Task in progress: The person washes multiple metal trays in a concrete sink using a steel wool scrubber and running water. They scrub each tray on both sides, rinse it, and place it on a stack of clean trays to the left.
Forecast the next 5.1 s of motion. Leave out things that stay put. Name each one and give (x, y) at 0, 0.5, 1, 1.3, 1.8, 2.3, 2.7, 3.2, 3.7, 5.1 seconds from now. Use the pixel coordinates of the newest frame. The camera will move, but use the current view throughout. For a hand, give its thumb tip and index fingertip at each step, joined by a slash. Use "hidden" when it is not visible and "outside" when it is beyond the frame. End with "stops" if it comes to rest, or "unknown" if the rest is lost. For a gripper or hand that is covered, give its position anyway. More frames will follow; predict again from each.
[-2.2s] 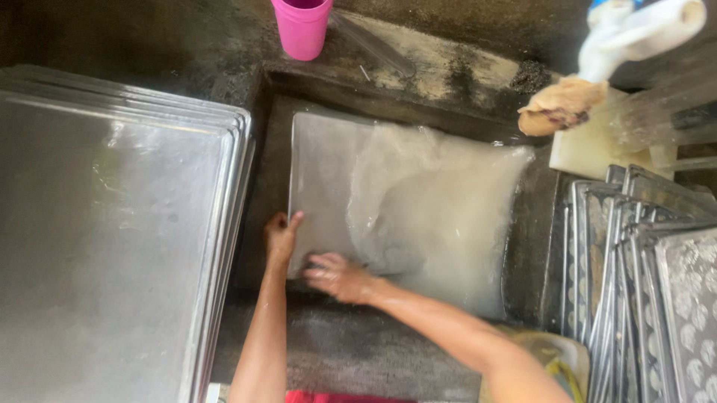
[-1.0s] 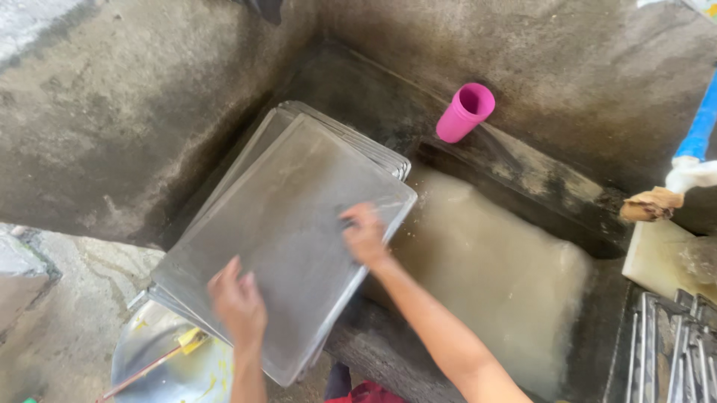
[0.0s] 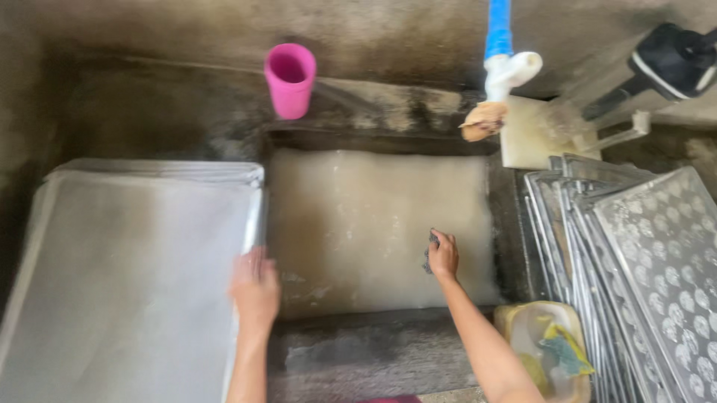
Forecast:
steel wool scrubber: (431, 253) (380, 245) (327, 237) (294, 233) (293, 238) (291, 243) (294, 217) (297, 185) (399, 225) (290, 248)
rectangular metal baking tray: hidden hidden (359, 217) (361, 222) (363, 218) (350, 218) (359, 229) (357, 229) (351, 221) (200, 278)
left hand: (261, 268)/(251, 259) (296, 261)/(283, 267) (262, 241)/(267, 252) (264, 245)/(282, 251) (275, 244)/(284, 251) (268, 242)/(275, 250) (282, 247)/(284, 260) (280, 244)/(281, 257) (277, 234)/(278, 248) (160, 382)/(128, 379)
right hand: (432, 241)/(432, 230) (431, 245)/(435, 237) (380, 244)/(378, 235) (295, 247)/(289, 232) (398, 221)/(404, 208) (290, 248)/(287, 232) (406, 223)/(411, 210) (289, 194)/(290, 178) (396, 213)/(398, 201) (274, 229)/(265, 223)

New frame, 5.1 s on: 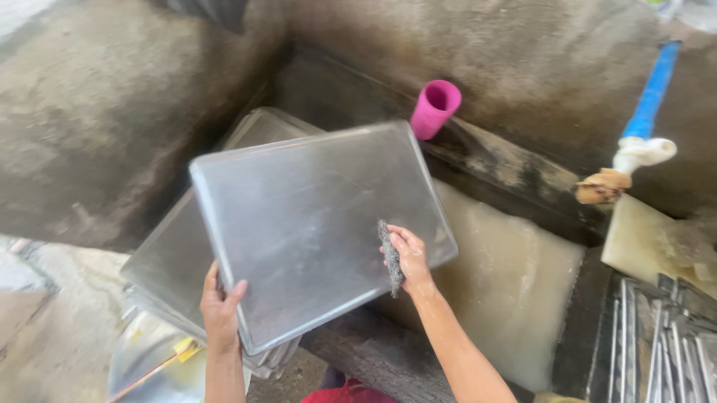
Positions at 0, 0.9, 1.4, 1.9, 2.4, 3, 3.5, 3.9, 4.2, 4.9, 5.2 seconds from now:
steel wool scrubber: (390, 257) (320, 242) (329, 249) (280, 191) (314, 137) (346, 213) (376, 284) (395, 232) (440, 329) hidden hidden
rectangular metal baking tray: (323, 233) (265, 228) (275, 237) (288, 249) (283, 260) (262, 241) (271, 250) (248, 263) (238, 227) stops
left hand: (248, 284)/(229, 267) (219, 168)/(209, 159) (236, 181)/(204, 165) (252, 197)/(239, 175) (269, 204)/(252, 176) (261, 197)/(245, 170) (277, 213)/(268, 175) (358, 285)/(364, 250) (347, 279)/(360, 255) (324, 309)/(315, 305) (323, 298)/(312, 301)
right hand: (391, 236)/(384, 228) (316, 219)/(312, 216) (327, 226)/(324, 221) (283, 200)/(279, 182) (311, 140)/(313, 121) (405, 194)/(413, 183) (377, 263)/(392, 252) (384, 232)/(381, 218) (448, 312)/(448, 303) (454, 364)/(460, 363) (457, 362)/(464, 362)

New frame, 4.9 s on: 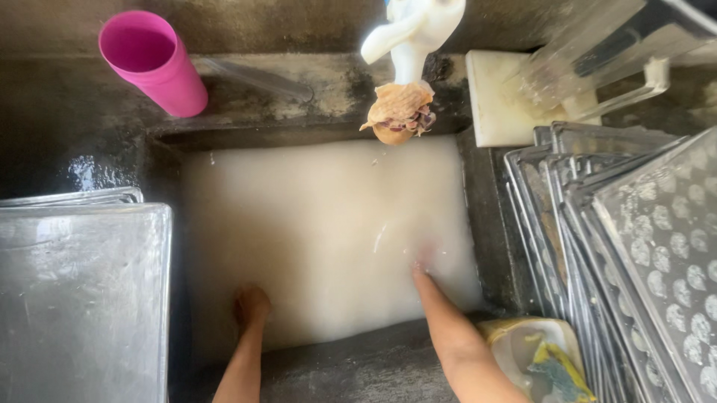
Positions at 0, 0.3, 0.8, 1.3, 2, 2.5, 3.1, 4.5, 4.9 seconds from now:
steel wool scrubber: hidden hidden hidden hidden (315, 270) (310, 279) (304, 291) (407, 299) (267, 309)
rectangular metal baking tray: hidden hidden (341, 206) (335, 205) (339, 216) (318, 223) (340, 235) (316, 229) (101, 338)
left hand: (260, 296)/(252, 295) (253, 284)/(248, 291) (229, 248)/(237, 256) (249, 258)/(239, 256) (238, 265)/(239, 268) (217, 257)/(224, 265) (224, 265)/(233, 271) (228, 326)/(223, 334) outside
right hand: (424, 242)/(430, 234) (427, 233)/(435, 227) (286, 237)/(288, 225) (376, 222)/(375, 204) (318, 274)/(304, 266) (347, 190)/(361, 172) (301, 291)/(293, 276) (406, 270)/(407, 270) (245, 294)/(243, 245)

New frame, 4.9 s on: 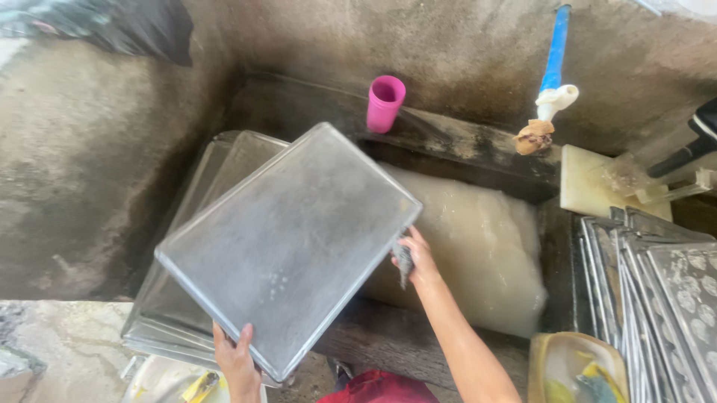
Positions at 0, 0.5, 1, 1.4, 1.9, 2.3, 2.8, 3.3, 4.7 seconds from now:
steel wool scrubber: (402, 262) (373, 242) (350, 194) (431, 224) hidden hidden hidden hidden (355, 264)
rectangular metal baking tray: (291, 246) (276, 254) (245, 242) stops
left hand: (251, 327)/(224, 307) (287, 286)/(263, 266) (326, 245)/(308, 221) (337, 245)/(324, 222) (336, 311)/(323, 299) (344, 295)/(332, 288) (350, 269)/(339, 264) (347, 246)/(342, 253) (341, 251)/(336, 260)
right hand: (402, 242)/(403, 221) (368, 225)/(371, 208) (338, 207)/(337, 182) (434, 213)/(438, 203) (466, 320)/(468, 313) (464, 304)/(467, 302) (472, 297)/(476, 298) (447, 286)/(454, 279) (358, 265)/(355, 251)

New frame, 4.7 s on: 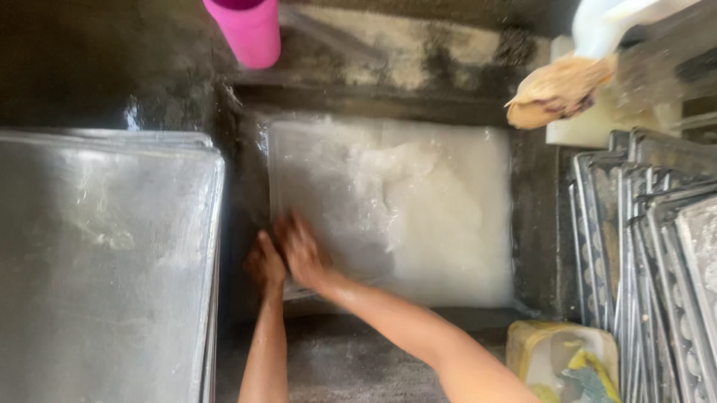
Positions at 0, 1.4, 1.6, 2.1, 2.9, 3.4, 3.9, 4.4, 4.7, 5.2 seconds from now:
steel wool scrubber: (289, 241) (420, 259) (444, 280) (351, 231) (185, 149) (422, 242) hidden hidden hidden hidden
rectangular metal baking tray: (375, 207) (387, 198) (385, 197) (168, 246) (90, 230) stops
left hand: (260, 231)/(265, 233) (310, 245)/(298, 249) (318, 283)/(303, 296) outside (139, 287)/(76, 266) (99, 288)/(30, 271) (293, 238)/(285, 235) (292, 205)/(282, 208) (278, 206)/(268, 213) (251, 194)/(260, 204)
right hand: (293, 240)/(283, 223) (426, 239)/(426, 232) (460, 253)/(471, 250) (336, 199)/(333, 163) (187, 179)/(151, 150) (425, 219)/(421, 210) (459, 206)/(461, 192) (465, 197)/(471, 193) (457, 198)/(462, 195) (394, 186)/(396, 178)

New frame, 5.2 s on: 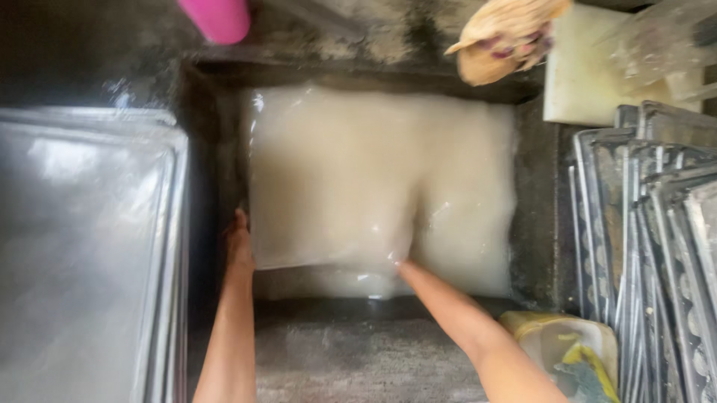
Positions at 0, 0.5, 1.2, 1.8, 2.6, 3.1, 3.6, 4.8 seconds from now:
steel wool scrubber: hidden (274, 247) (288, 146) (270, 137) (243, 125) (371, 231) (388, 131) (334, 288)
rectangular metal baking tray: (358, 181) (346, 191) (346, 191) (339, 187) (338, 201) (352, 195) (354, 176) (94, 346)
left hand: (240, 213)/(251, 222) (224, 222)/(246, 231) (246, 212)/(254, 220) (243, 209)/(247, 225) (238, 227)/(246, 232) (228, 209)/(245, 220) (246, 187)/(254, 210) outside
right hand: (389, 209)/(393, 200) (274, 256)/(266, 236) (286, 160)/(279, 134) (411, 173)/(420, 156) (233, 155)/(235, 152) (364, 243)/(360, 223) (365, 130)/(375, 110) (326, 274)/(326, 225)

